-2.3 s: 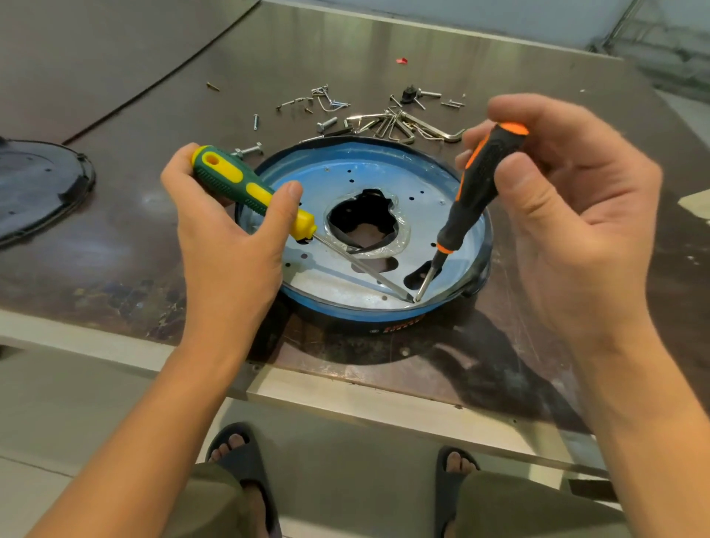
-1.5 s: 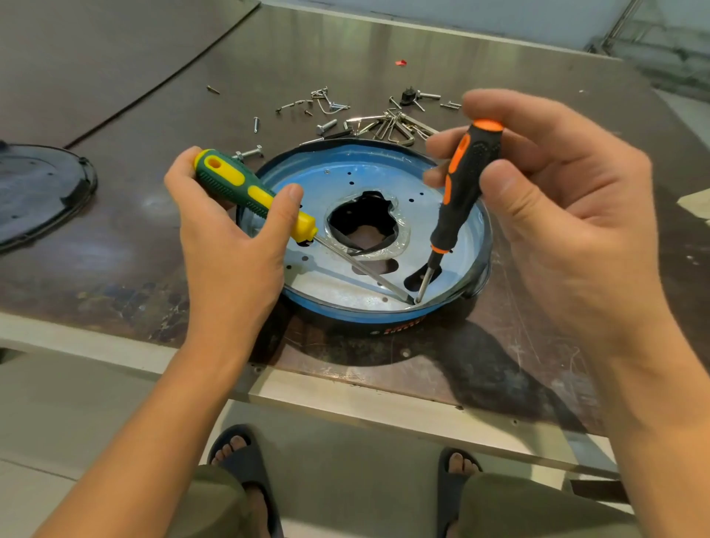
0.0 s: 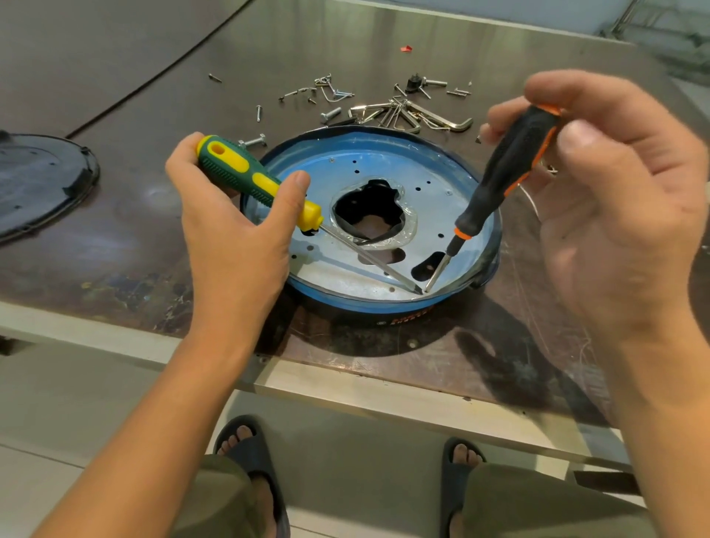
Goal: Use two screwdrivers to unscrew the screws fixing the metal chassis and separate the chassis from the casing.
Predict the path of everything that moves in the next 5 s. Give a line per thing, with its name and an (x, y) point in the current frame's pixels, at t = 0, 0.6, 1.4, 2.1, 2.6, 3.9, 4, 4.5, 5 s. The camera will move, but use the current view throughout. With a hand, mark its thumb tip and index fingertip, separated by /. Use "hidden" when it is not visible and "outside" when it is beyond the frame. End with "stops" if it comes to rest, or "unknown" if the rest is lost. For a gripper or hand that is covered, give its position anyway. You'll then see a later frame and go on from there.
green and yellow screwdriver: (284, 200) (284, 200) (284, 200) (285, 200) (288, 200) (299, 224) stops
right hand: (544, 134)/(528, 95) (516, 128)/(532, 100) unknown

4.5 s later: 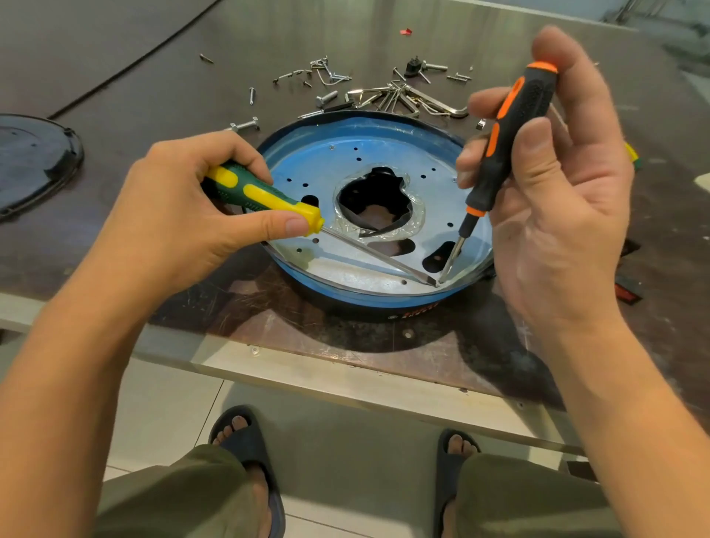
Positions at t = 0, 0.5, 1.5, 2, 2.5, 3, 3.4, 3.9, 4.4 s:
black and orange screwdriver: (494, 164) (487, 164) (499, 165) (509, 167) (508, 175) (501, 169) stops
right hand: (511, 126)/(517, 64) (508, 127)/(503, 69) (533, 111)/(508, 76) (552, 86)/(521, 74) (515, 114)/(531, 76) (515, 116)/(518, 75) (517, 117)/(515, 76) (525, 120)/(526, 73) (527, 120)/(534, 67)

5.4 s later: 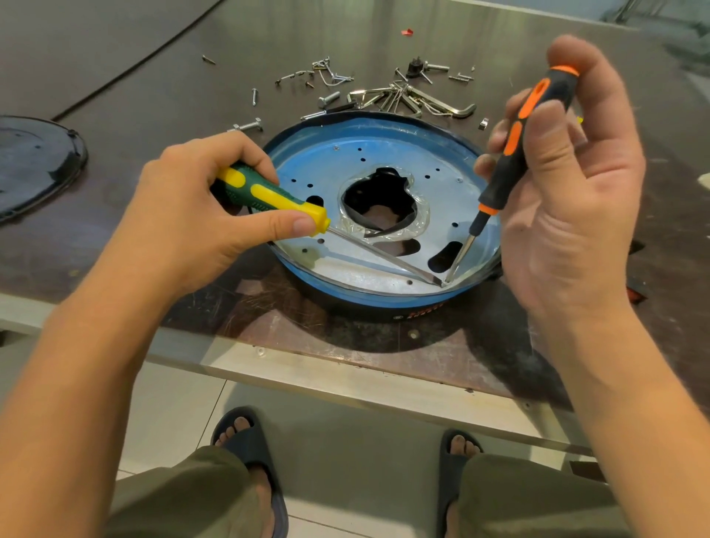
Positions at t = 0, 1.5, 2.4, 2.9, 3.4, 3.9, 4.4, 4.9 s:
right hand: (520, 114)/(530, 69) (515, 116)/(527, 66) (522, 122)/(520, 72) (540, 116)/(531, 69) (506, 121)/(536, 67) (492, 129)/(527, 69) (527, 114)/(536, 67) (532, 119)/(545, 69)

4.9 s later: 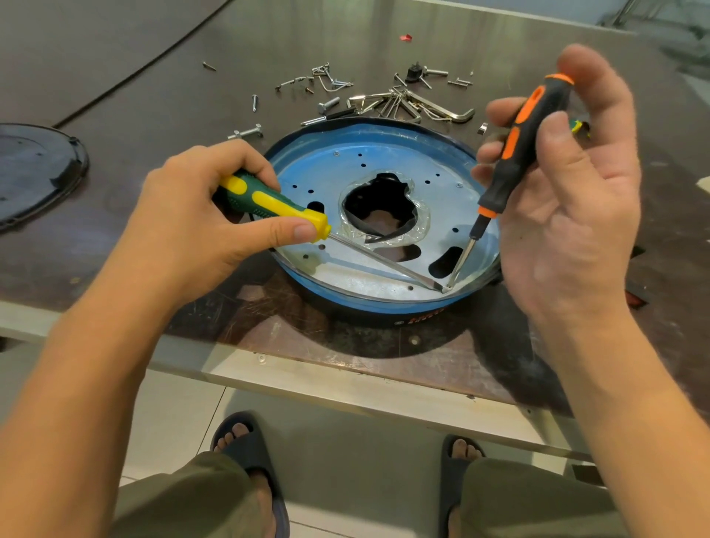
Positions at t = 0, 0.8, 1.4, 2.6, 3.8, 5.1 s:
right hand: (531, 127)/(543, 77) (527, 131)/(535, 77) (506, 127)/(523, 75) (512, 123)/(532, 81) (528, 129)/(534, 76) (527, 123)/(537, 82)

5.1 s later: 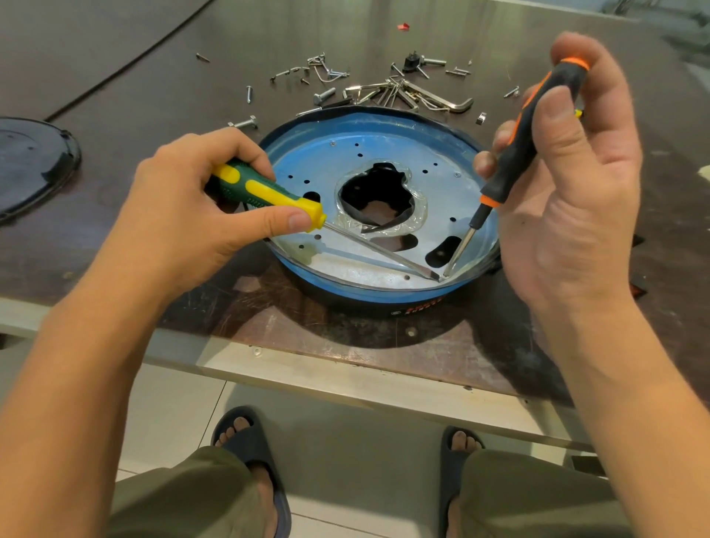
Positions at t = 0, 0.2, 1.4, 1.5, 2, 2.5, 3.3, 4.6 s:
green and yellow screwdriver: (294, 206) (293, 206) (292, 204) (292, 204) (295, 204) (299, 204) (355, 183) (345, 163)
black and orange screwdriver: (515, 160) (505, 156) (559, 126) (507, 213) (463, 238) (474, 226) (586, 203) (519, 245)
round blue metal chassis in black casing: (378, 206) (378, 206) (378, 206) (378, 206) (378, 206) (378, 206) (378, 206) (361, 223)
long silver screw: (445, 276) (445, 276) (445, 276) (445, 276) (445, 277) (445, 278) (532, 223) hidden
left hand: (317, 210)/(276, 181) (315, 213)/(275, 181) (310, 213)/(271, 182) (311, 214)/(273, 181) (315, 216)/(280, 182) (311, 214)/(278, 181) (367, 186)/(323, 155) (309, 114)/(288, 82)
right hand: (524, 107)/(534, 65) (537, 109)/(535, 58) (543, 146)/(525, 79) (441, 239)/(444, 202) (419, 272)/(490, 254) (438, 268)/(479, 260) (544, 204)/(558, 224) (478, 220)/(465, 167)

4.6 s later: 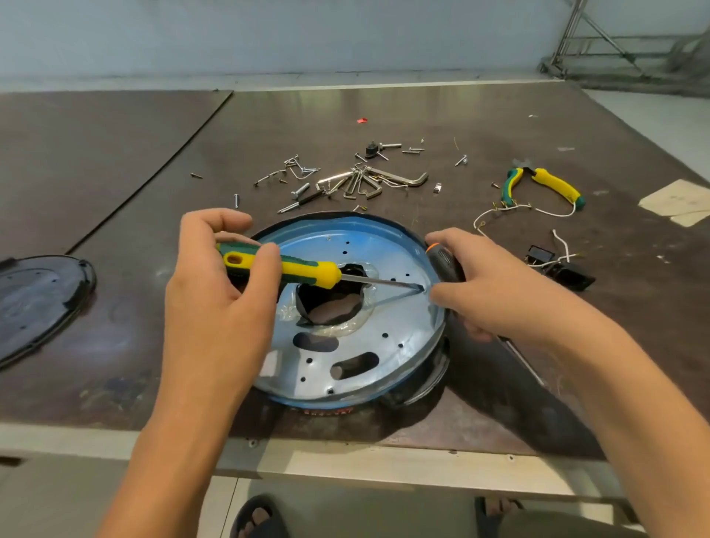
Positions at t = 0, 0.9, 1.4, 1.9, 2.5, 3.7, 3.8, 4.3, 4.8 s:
green and yellow screwdriver: (305, 272) (292, 263) stops
black and orange screwdriver: (477, 305) (489, 214) (462, 236) (425, 241) (446, 235) (431, 232) (432, 231) stops
left hand: (271, 242)/(251, 224) (297, 238)/(243, 235) (301, 239)/(238, 241) (298, 248)/(239, 247) (308, 248)/(227, 213) (314, 244)/(224, 212) (311, 244)/(224, 214) stops
right hand: (437, 289)/(418, 245) (500, 141)/(503, 159) (462, 183)/(462, 183) (410, 209)/(408, 172) (434, 188)/(440, 169) (435, 189)/(425, 156) (439, 188)/(426, 159) (450, 184)/(443, 154) (457, 181)/(440, 160)

